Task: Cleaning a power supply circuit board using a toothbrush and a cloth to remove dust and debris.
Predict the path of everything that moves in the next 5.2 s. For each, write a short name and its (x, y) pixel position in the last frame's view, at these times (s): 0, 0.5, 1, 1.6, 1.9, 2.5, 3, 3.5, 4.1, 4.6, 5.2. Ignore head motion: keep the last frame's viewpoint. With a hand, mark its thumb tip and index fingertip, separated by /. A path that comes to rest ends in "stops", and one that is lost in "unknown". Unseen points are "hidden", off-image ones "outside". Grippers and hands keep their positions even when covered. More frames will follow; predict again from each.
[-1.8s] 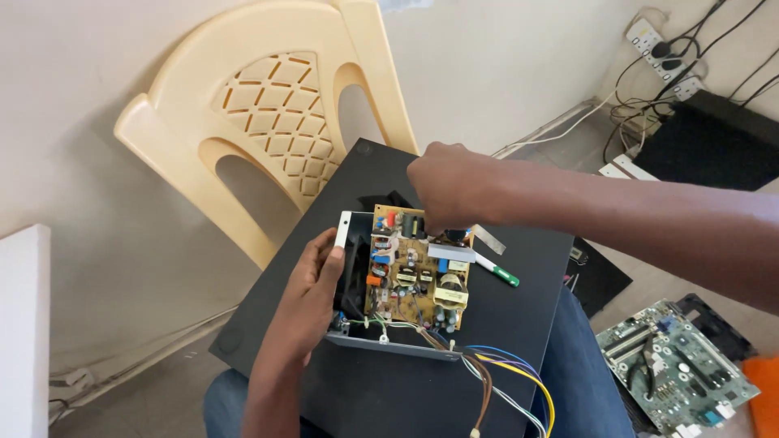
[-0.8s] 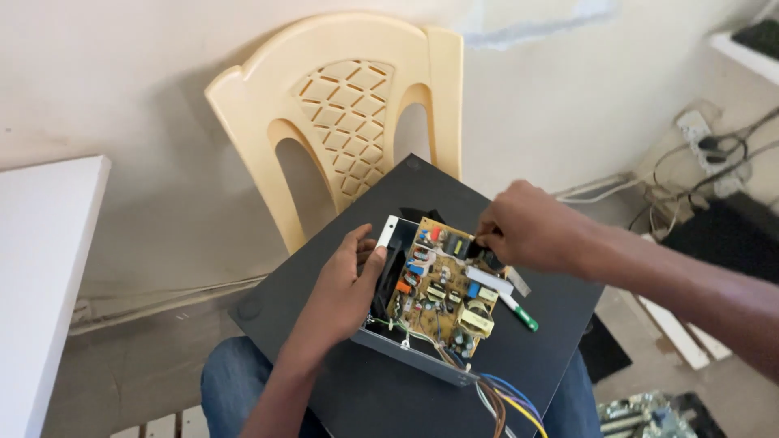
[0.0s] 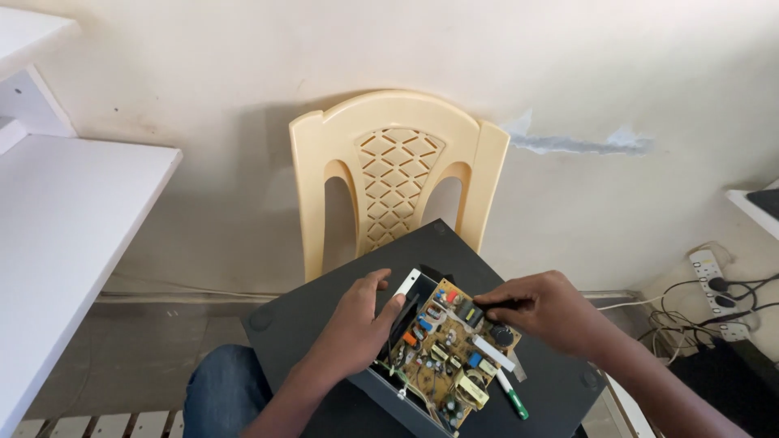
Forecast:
black cloth: (441, 276) (506, 310) (511, 315) (615, 249) (599, 273) (642, 385) (559, 414) (584, 431) (517, 373) (507, 385) (530, 395)
left hand: (401, 292)/(389, 270) (403, 290)/(395, 273) (399, 293)/(391, 269) (580, 324)/(546, 261) (563, 243)/(581, 251) (477, 291)/(484, 271) (483, 344)/(487, 288) (450, 314)/(485, 297) (446, 318)/(465, 296) (436, 310)/(456, 290) (420, 312)/(453, 290)
right hand: (488, 317)/(473, 302) (496, 316)/(482, 308) (539, 314)/(519, 304) (719, 277)/(722, 252) (696, 289)/(683, 259) (647, 382)/(655, 355) (539, 416)/(553, 406) (594, 426)/(608, 422) (493, 352)/(495, 344) (491, 354)/(497, 342) (513, 361)/(524, 357)

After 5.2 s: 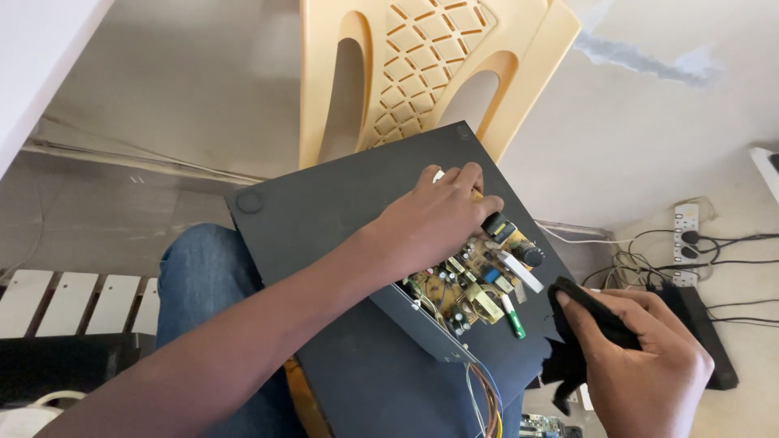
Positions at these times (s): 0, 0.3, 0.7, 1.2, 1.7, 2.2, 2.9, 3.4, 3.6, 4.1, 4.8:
black cloth: (578, 331) (547, 344) (566, 294) (555, 272) (578, 298) (576, 348) (555, 290) (551, 296) (551, 297) (605, 346) (544, 376)
left hand: (451, 224)/(494, 206) (446, 217)/(493, 203) (478, 239)/(503, 200) (454, 219)/(494, 202) (457, 223)/(494, 204) (467, 226)/(496, 204) (461, 221)/(498, 199) (486, 227)/(499, 205) (481, 226)/(502, 204) (468, 221)/(500, 202) (488, 231)/(511, 208)
right hand: (565, 294)/(580, 291) (536, 309)/(550, 310) (548, 258)/(552, 248) (516, 273)/(520, 243) (531, 288)/(547, 267) (552, 328)/(552, 313) (517, 265)/(524, 275) (538, 267)/(530, 274) (535, 265)/(532, 275) (595, 303)/(608, 322) (541, 380)/(548, 357)

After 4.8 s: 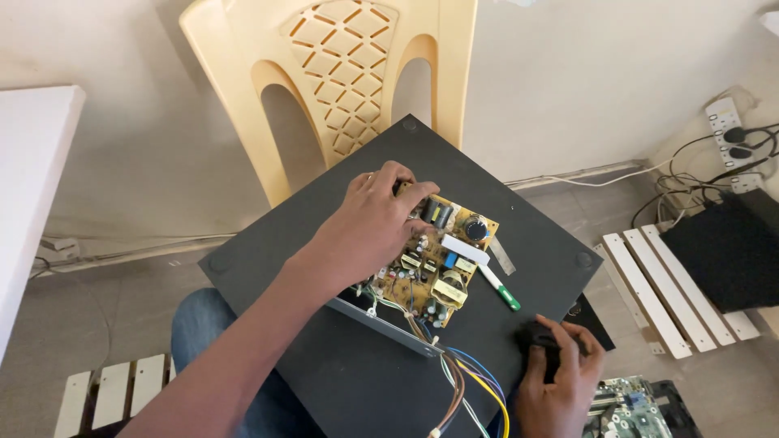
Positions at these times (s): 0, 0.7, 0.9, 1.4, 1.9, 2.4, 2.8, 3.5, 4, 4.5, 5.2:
black cloth: (539, 343) (473, 299) (479, 301) (520, 313) (491, 316) (492, 318) (493, 317) (509, 349) (523, 251) (472, 332) (499, 316)
left hand: (418, 219)/(433, 190) (415, 219)/(431, 187) (415, 218)/(431, 186) (413, 220)/(433, 188) (445, 304)/(446, 186) (448, 300)/(450, 190) (452, 305)/(449, 192) (361, 234)/(370, 205) (441, 235)/(460, 175) (425, 216)/(456, 189) (425, 216)/(460, 194)
right hand: (538, 347)/(538, 323) (459, 296)/(464, 286) (461, 296)/(470, 287) (496, 297)/(519, 290) (478, 309)/(478, 308) (477, 316)/(471, 324) (477, 314)/(477, 333) (487, 368)/(508, 320) (524, 235)/(530, 219) (467, 323)/(460, 317) (490, 298)/(489, 295)

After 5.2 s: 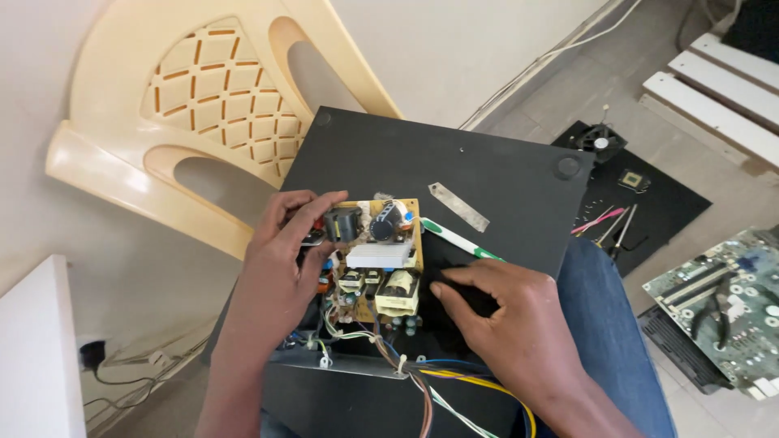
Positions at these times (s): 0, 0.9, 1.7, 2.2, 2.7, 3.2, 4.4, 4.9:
black cloth: (456, 302) (417, 288) (479, 329) (472, 343) (479, 340) (480, 339) (528, 332) (537, 208)
left hand: (323, 238)/(344, 195) (318, 244)/(329, 202) (324, 241)/(321, 195) (327, 250)/(320, 214) (335, 249)/(318, 220) (335, 246)/(316, 220) (173, 432)/outside (259, 316)/(235, 270)
right hand: (435, 287)/(440, 281) (409, 254)/(413, 244) (467, 299)/(480, 331) (462, 307)/(494, 351) (460, 306)/(489, 348) (462, 307)/(492, 347) (544, 253)/(544, 278) (553, 145)/(553, 152)

